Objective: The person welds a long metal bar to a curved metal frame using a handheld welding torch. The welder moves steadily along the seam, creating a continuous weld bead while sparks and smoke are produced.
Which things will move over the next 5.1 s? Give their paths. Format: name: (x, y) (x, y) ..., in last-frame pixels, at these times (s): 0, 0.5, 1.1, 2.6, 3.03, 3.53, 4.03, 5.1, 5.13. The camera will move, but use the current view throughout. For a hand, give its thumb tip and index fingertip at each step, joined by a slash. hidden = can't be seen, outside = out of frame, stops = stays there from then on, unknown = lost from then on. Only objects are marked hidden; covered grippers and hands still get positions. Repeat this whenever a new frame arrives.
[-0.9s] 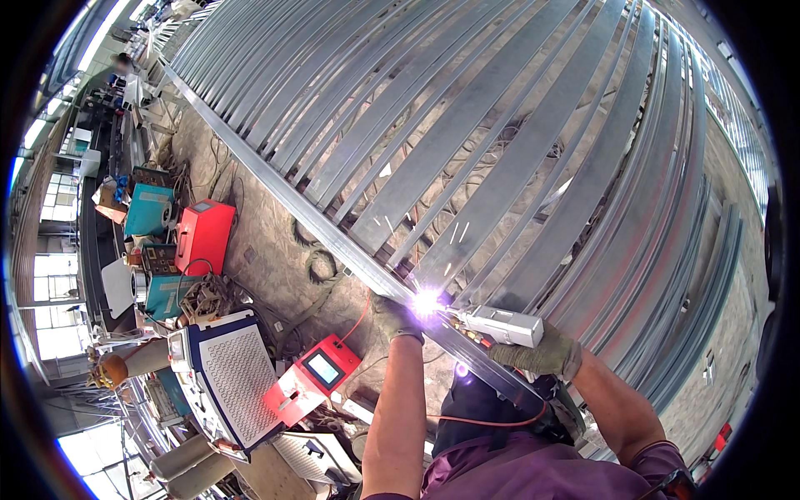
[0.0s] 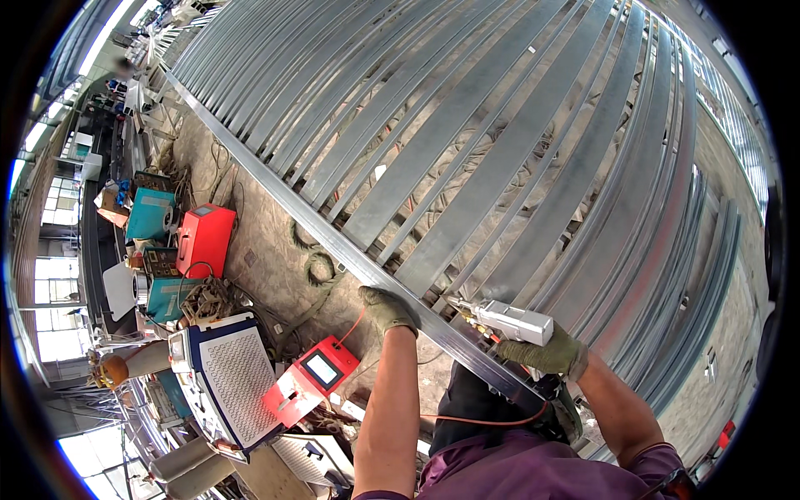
silver handheld welding torch: (512, 324) (509, 328) (506, 333) (522, 340) (521, 344) (519, 346) (521, 347) stops
left hand: (360, 286)/(374, 270) (354, 279)/(375, 265) (357, 278)/(372, 272) (355, 279)/(369, 270) (357, 275)/(368, 270) (353, 275)/(368, 272) (353, 275)/(368, 278) (355, 276)/(349, 278) (355, 276)/(350, 277)
right hand: (500, 355)/(497, 329) (499, 361)/(494, 334) (499, 365)/(492, 335) (511, 371)/(506, 345) (513, 375)/(506, 348) (513, 376)/(505, 351) (514, 377)/(506, 350) stops

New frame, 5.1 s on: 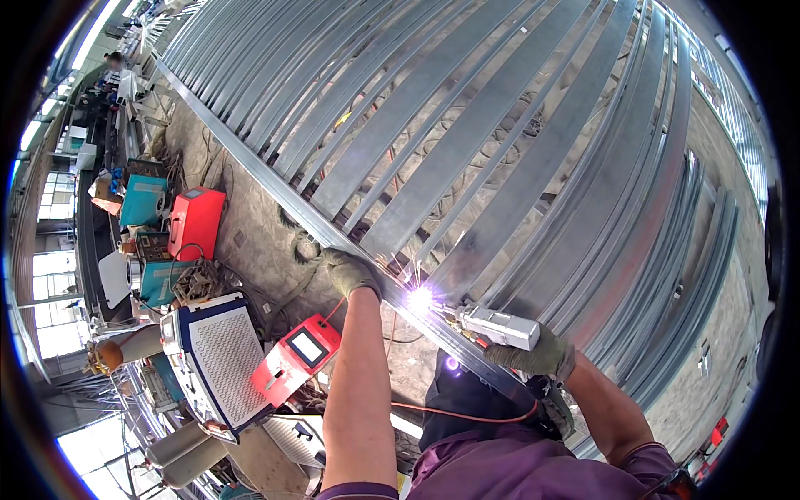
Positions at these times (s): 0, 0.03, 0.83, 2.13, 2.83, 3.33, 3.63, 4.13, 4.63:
silver handheld welding torch: (499, 327) (499, 327) (505, 331) (510, 336) (514, 339) (516, 341) (516, 342) (518, 348) (578, 344)
left hand: (331, 246)/(328, 250) (332, 246)/(328, 249) (320, 244)/(345, 242) (318, 244)/(342, 243) (316, 245)/(344, 243) (318, 243)/(345, 243) (318, 240)/(340, 246) (322, 242)/(340, 243) (345, 248)/(356, 244)
right hand: (490, 358)/(485, 328) (490, 358)/(485, 327) (494, 362)/(489, 331) (500, 367)/(494, 339) (503, 368)/(496, 342) (505, 369)/(499, 345) (506, 372)/(501, 347) (507, 375)/(505, 351) (556, 373)/(560, 344)

